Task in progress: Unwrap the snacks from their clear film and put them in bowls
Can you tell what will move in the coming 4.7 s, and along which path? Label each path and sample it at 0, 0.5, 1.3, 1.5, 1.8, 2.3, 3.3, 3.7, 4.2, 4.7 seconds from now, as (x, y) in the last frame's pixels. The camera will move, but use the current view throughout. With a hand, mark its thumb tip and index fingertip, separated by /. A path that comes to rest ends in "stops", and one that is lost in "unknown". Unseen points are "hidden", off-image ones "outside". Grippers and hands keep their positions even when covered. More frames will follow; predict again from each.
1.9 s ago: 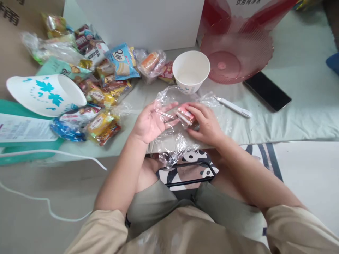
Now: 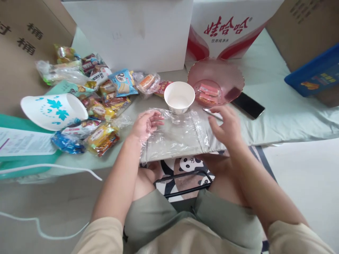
clear plastic film: (175, 134) (172, 141) (178, 135) (177, 134) (180, 134) (180, 133) (184, 128) (185, 133) (179, 136) (182, 128)
left hand: (157, 112)/(158, 115) (153, 121)/(153, 125) (156, 123)/(150, 114) (154, 121)/(147, 117) (149, 119)/(144, 118) (154, 126)/(150, 116) (176, 130)/(182, 128) (176, 131)/(174, 128) (171, 127)/(165, 121) (174, 128)/(174, 125)
right hand: (209, 117)/(208, 112) (195, 126)/(194, 125) (205, 123)/(207, 121) (203, 124)/(207, 122) (213, 122)/(213, 121) (207, 130)/(209, 120) (189, 126)/(192, 127) (190, 129)/(190, 132) (190, 130)/(196, 112) (191, 128)/(188, 127)

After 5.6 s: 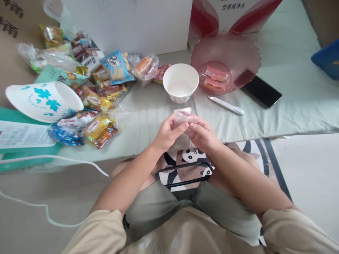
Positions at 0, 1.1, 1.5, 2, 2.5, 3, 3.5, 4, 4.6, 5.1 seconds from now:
clear plastic film: (183, 118) (189, 85) (191, 73) stops
white paper bowl with teal print: (181, 83) (181, 83) (182, 86) (189, 76) (186, 71) stops
yellow and red snack packets: (161, 73) (161, 73) (161, 73) (161, 73) (162, 72) (141, 70) (166, 109) (167, 113) (176, 117) (180, 121)
clear plastic film: hidden hidden hidden hidden hidden (147, 72) (167, 109) (167, 112) (175, 116) (166, 119)
white utility knife: (226, 105) (226, 105) (226, 105) (226, 105) (226, 105) (226, 105) (214, 104) (179, 117) (223, 102) (227, 106)
left hand: (189, 124)/(188, 115) (185, 92)/(184, 91) (180, 100)/(175, 87) (189, 87)/(185, 76) (168, 79)/(165, 75) (131, 76)/(139, 74) (169, 114)/(159, 100) (169, 120)/(163, 104) (184, 123)/(171, 103) (158, 109)/(161, 111)
right hand: (188, 123)/(187, 124) (206, 107)/(206, 110) (223, 96)/(224, 85) (228, 88)/(229, 80) (212, 94)/(212, 85) (215, 98)/(213, 89) (211, 108)/(207, 106) (182, 118)/(177, 119) (218, 106)/(218, 97) (186, 118)/(182, 118)

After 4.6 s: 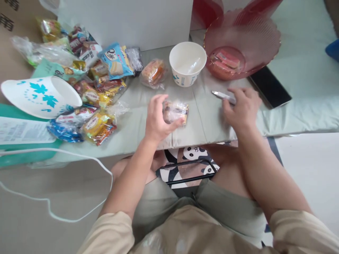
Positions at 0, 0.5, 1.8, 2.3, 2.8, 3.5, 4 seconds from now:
yellow and red snack packets: (176, 113) (181, 117) (176, 117) (174, 117) (178, 119) (237, 60) (237, 60)
clear plastic film: (175, 112) (166, 114) (176, 121) (170, 118) (176, 121) (185, 125) (184, 124)
left hand: (185, 119)/(171, 98) (158, 105)/(161, 106) (162, 136)/(162, 131) (155, 109)/(153, 114) unknown
right hand: (220, 102)/(222, 92) (187, 114)/(183, 114) (199, 127)/(192, 121) (177, 123)/(179, 117) (179, 129)/(179, 116) (229, 101)/(230, 87) (196, 147)/(195, 149)

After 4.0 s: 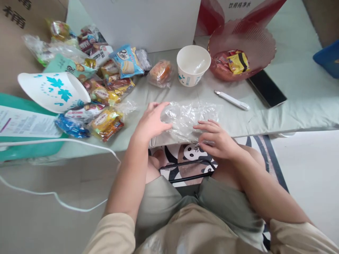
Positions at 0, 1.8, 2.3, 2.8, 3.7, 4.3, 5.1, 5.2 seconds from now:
clear plastic film: (190, 120) (175, 116) (178, 117) (185, 117) (189, 116) (186, 115) (190, 117) (189, 117)
right hand: (200, 142)/(200, 144) (218, 146)/(220, 147) (219, 144)/(222, 145) (215, 138)/(218, 139) (214, 143)/(210, 123) (225, 110)/(217, 124) (225, 106)/(222, 116) (225, 108)/(222, 113)

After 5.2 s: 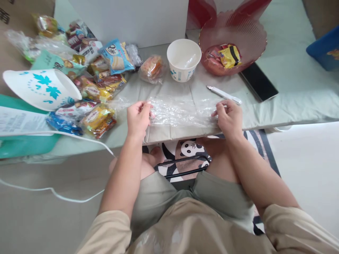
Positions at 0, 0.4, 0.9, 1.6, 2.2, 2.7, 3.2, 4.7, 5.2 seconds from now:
clear plastic film: (181, 113) (185, 113) (184, 115) (175, 104) (176, 102) (172, 99) (174, 107) (186, 90) (179, 102)
left hand: (149, 102)/(152, 109) (159, 108)/(152, 105) (152, 108)/(150, 101) (142, 94)/(150, 95) (166, 105)/(167, 106) (158, 103)/(162, 101) (164, 104)/(161, 96) (153, 98)/(150, 94) (180, 106)/(179, 98)
right hand: (217, 103)/(214, 108) (218, 107)/(220, 102) (224, 110)/(228, 101) (183, 95)/(189, 99) (179, 108)/(186, 111) (182, 96)/(185, 102) (183, 102)/(185, 107) (189, 98)/(197, 88) (179, 103)/(182, 101)

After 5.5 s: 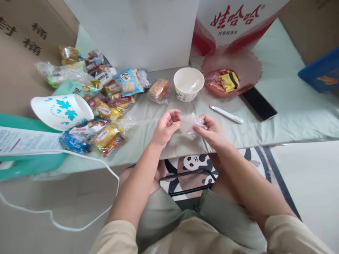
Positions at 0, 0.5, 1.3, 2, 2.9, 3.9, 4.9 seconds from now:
clear plastic film: (190, 125) (190, 108) (191, 85) stops
white utility knife: (226, 114) (226, 114) (226, 114) (221, 111) (202, 117) (188, 123) (198, 117)
film-wrapped orange and pink snack: (158, 90) (158, 90) (155, 112) (174, 117) (183, 117) (179, 113) (159, 107)
left hand: (183, 124)/(180, 115) (172, 120)/(171, 120) (129, 112)/(129, 115) (169, 114)/(163, 101) (186, 129)/(175, 105) (184, 124)/(180, 124) (168, 113)/(152, 98)
right hand: (192, 125)/(198, 126) (176, 85)/(184, 81) (159, 118)/(153, 108) (217, 115)/(216, 108) (201, 117)/(194, 120) (185, 121)/(181, 130) (196, 120)/(194, 118)

